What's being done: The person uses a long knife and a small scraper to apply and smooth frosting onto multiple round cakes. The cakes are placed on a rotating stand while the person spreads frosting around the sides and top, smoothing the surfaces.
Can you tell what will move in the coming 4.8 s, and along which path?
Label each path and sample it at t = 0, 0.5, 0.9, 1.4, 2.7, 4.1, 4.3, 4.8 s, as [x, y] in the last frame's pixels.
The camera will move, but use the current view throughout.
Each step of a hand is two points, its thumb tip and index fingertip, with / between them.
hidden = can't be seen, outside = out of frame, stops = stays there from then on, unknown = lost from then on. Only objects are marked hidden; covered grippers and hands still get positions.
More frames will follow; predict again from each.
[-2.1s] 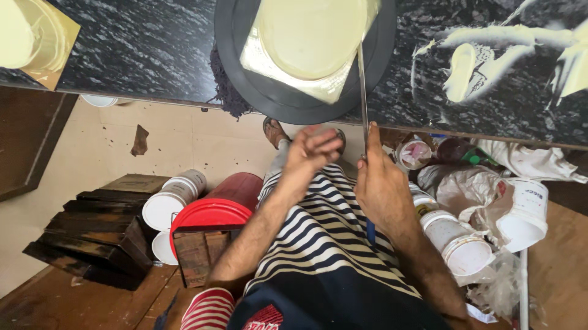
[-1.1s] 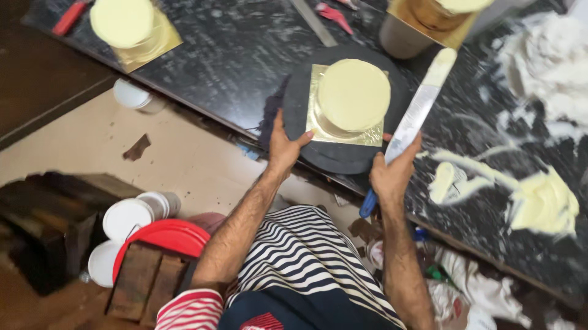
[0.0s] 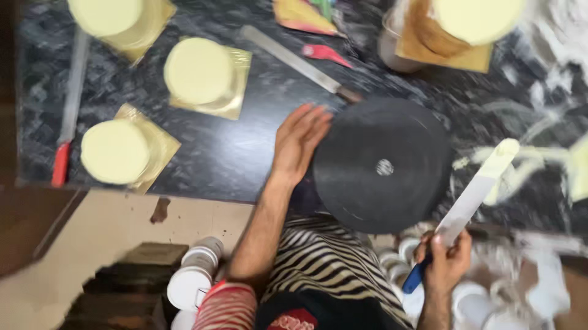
blue-handled palette knife: [464, 211] [539, 210] [585, 121] [527, 160] [472, 158] [569, 188] [545, 197] outside
black rotating cake stand: [383, 166] [383, 166] [383, 166] [383, 166] [383, 166] [403, 119] [399, 135] [416, 123]
round layered sponge cake on gold board: [464, 20] outside [407, 89] [408, 95] [423, 105] [436, 118] [429, 136] [425, 115]
left hand: [301, 117]/[300, 108] [345, 35]/[349, 33] [340, 135]/[343, 130] [354, 144]/[340, 127] [378, 154]/[360, 131] [404, 172]/[374, 154] [398, 171]/[368, 154] [372, 155]/[342, 147]
right hand: [435, 236]/[447, 225] [522, 227]/[541, 216] [565, 137]/outside [521, 192]/[529, 173] [474, 183]/[480, 164] [579, 213]/[576, 194] [557, 218]/[552, 205] outside

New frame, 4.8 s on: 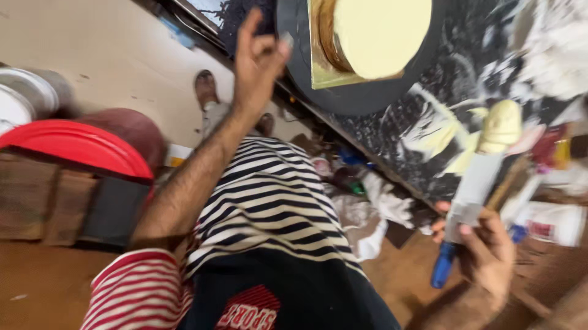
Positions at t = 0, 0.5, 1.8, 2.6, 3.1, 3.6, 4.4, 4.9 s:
blue-handled palette knife: [474, 192] [405, 40] [416, 94] [464, 193] [435, 188] [445, 193] [420, 186] [521, 198]
black rotating cake stand: [358, 37] [349, 27] [348, 33] [424, 68] [418, 64] [433, 78] [428, 79] [395, 64]
round layered sponge cake on gold board: [375, 32] [382, 29] [364, 25] [370, 36] [356, 6] [368, 29] [369, 38] [427, 67]
left hand: [283, 50]/[253, 15] [332, 87]/[303, 57] [340, 12]/outside [320, 24]/outside [323, 19]/outside [337, 27]/outside [337, 18]/outside [362, 118]/[348, 96]
right hand: [462, 225]/[462, 205] [458, 71]/[429, 42] [439, 133]/[431, 101] [447, 206]/[457, 197] [426, 200]/[441, 186] [431, 211]/[438, 201] [420, 194]/[425, 184] [533, 230]/[530, 198]

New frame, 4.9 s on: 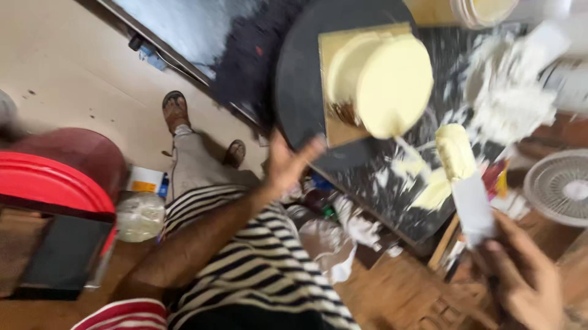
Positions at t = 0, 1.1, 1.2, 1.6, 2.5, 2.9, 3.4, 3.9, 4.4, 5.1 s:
blue-handled palette knife: [475, 215] [436, 102] [427, 123] [412, 234] [388, 204] [412, 207] [418, 215] [408, 210] [395, 223] [491, 198]
black rotating cake stand: [349, 82] [347, 66] [354, 66] [358, 97] [344, 96] [353, 97] [360, 96] [365, 107] [360, 129] [376, 136]
round layered sponge cake on gold board: [381, 84] [365, 95] [375, 92] [375, 123] [338, 100] [348, 101] [355, 99] [370, 105] [373, 133] [401, 163]
left hand: [318, 137]/[304, 113] [321, 120]/[306, 101] [325, 117]/[313, 104] [333, 84]/[310, 62] [311, 163]/[292, 151] [320, 164]/[287, 138] [323, 160]/[306, 128] [335, 163]/[321, 135] [332, 166]/[307, 142] [349, 183]/[335, 161]
right hand: [487, 247]/[483, 214] [474, 135]/[453, 113] [473, 152]/[448, 126] [456, 278]/[438, 247] [389, 216]/[402, 203] [401, 229]/[413, 216] [410, 232]/[421, 222] [396, 236]/[409, 224] [393, 245]/[395, 229] [550, 248]/[532, 226]

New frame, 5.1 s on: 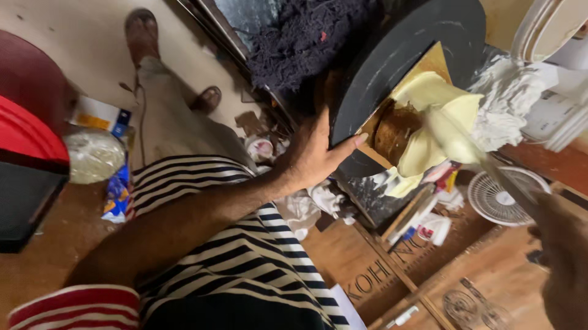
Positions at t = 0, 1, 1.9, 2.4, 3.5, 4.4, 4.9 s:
blue-handled palette knife: [496, 174] [457, 164] [427, 240] [374, 216] [382, 194] [433, 187] [442, 173]
black rotating cake stand: [404, 87] [419, 84] [409, 93] [395, 122] [395, 132] [379, 129] [380, 118]
round layered sponge cake on gold board: [427, 124] [425, 127] [419, 129] [428, 147] [419, 158] [388, 160] [379, 155]
left hand: [359, 140]/[344, 110] [373, 119]/[351, 102] [408, 65]/[392, 38] [324, 131]/[311, 112] [329, 159]/[315, 121] [330, 159]/[314, 115] [332, 163]/[316, 117]
right hand: [544, 228]/[531, 205] [503, 219]/[469, 179] [472, 278]/[450, 248] [365, 229]/[370, 223] [373, 211]/[380, 201] [479, 249]/[462, 210] [467, 245]/[430, 212]

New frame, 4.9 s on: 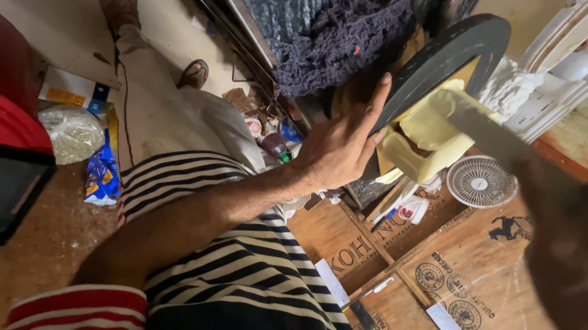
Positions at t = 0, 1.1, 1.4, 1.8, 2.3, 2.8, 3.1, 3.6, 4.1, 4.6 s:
blue-handled palette knife: [510, 151] [461, 203] [487, 264] [361, 191] [388, 180] [392, 191] [406, 191] [365, 179] [398, 195] [360, 187]
black rotating cake stand: [436, 87] [408, 94] [390, 102] [437, 163] [580, 274] [580, 274] [580, 274] [467, 165] [450, 160] [448, 179]
round layered sponge cake on gold board: [434, 130] [432, 102] [425, 108] [486, 185] outside outside outside [480, 149] [469, 145] [462, 165]
left hand: [382, 137]/[384, 79] [426, 42]/[417, 38] [386, 2]/outside [311, 191]/[296, 175] outside outside [381, 323]/[386, 310] [376, 179]/[372, 163] [388, 161]/[374, 140] [363, 195]/[345, 171]
right hand: [529, 229]/[495, 194] [495, 249]/[470, 208] [454, 251]/[464, 223] [329, 218]/[349, 202] [359, 209]/[375, 196] [386, 200]/[384, 193] [394, 199]/[401, 192] [359, 199]/[367, 186] [362, 205]/[383, 200] [345, 207]/[339, 203]

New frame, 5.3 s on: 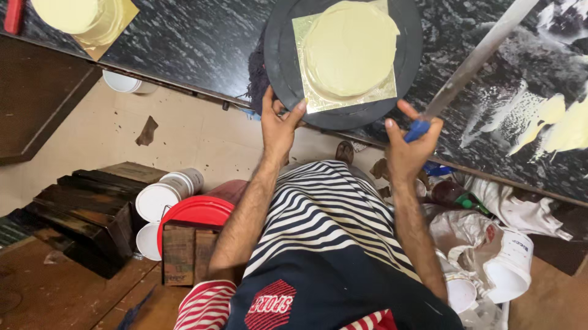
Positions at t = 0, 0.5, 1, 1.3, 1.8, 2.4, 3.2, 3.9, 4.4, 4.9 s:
blue-handled palette knife: [464, 73] [451, 61] [452, 62] [459, 58] [467, 86] [411, 55] [384, 94] [413, 84] [399, 96] [401, 99]
black rotating cake stand: [343, 55] [345, 58] [344, 55] [346, 53] [338, 56] [342, 55] [345, 58] [348, 64] [354, 53] [361, 54]
round layered sponge cake on gold board: [349, 51] [347, 52] [343, 48] [348, 45] [344, 43] [348, 44] [352, 49] [354, 54] [363, 48] [372, 52]
left hand: [303, 105]/[275, 83] [313, 104]/[281, 75] [304, 94]/[286, 81] [307, 90]/[291, 82] [300, 101]/[303, 107] [280, 33]/[278, 34] [331, 124]/[324, 116] [282, 44]/[282, 40] [354, 166]/[349, 143] [337, 136]/[326, 110]
right hand: [388, 121]/[413, 119] [385, 99]/[411, 96] [385, 91]/[411, 88] [391, 91]/[417, 89] [456, 118]/[470, 105] [422, 99]/[427, 70] [403, 144]/[403, 118] [422, 138]/[425, 112] [407, 151]/[410, 123] [409, 153]/[412, 126]

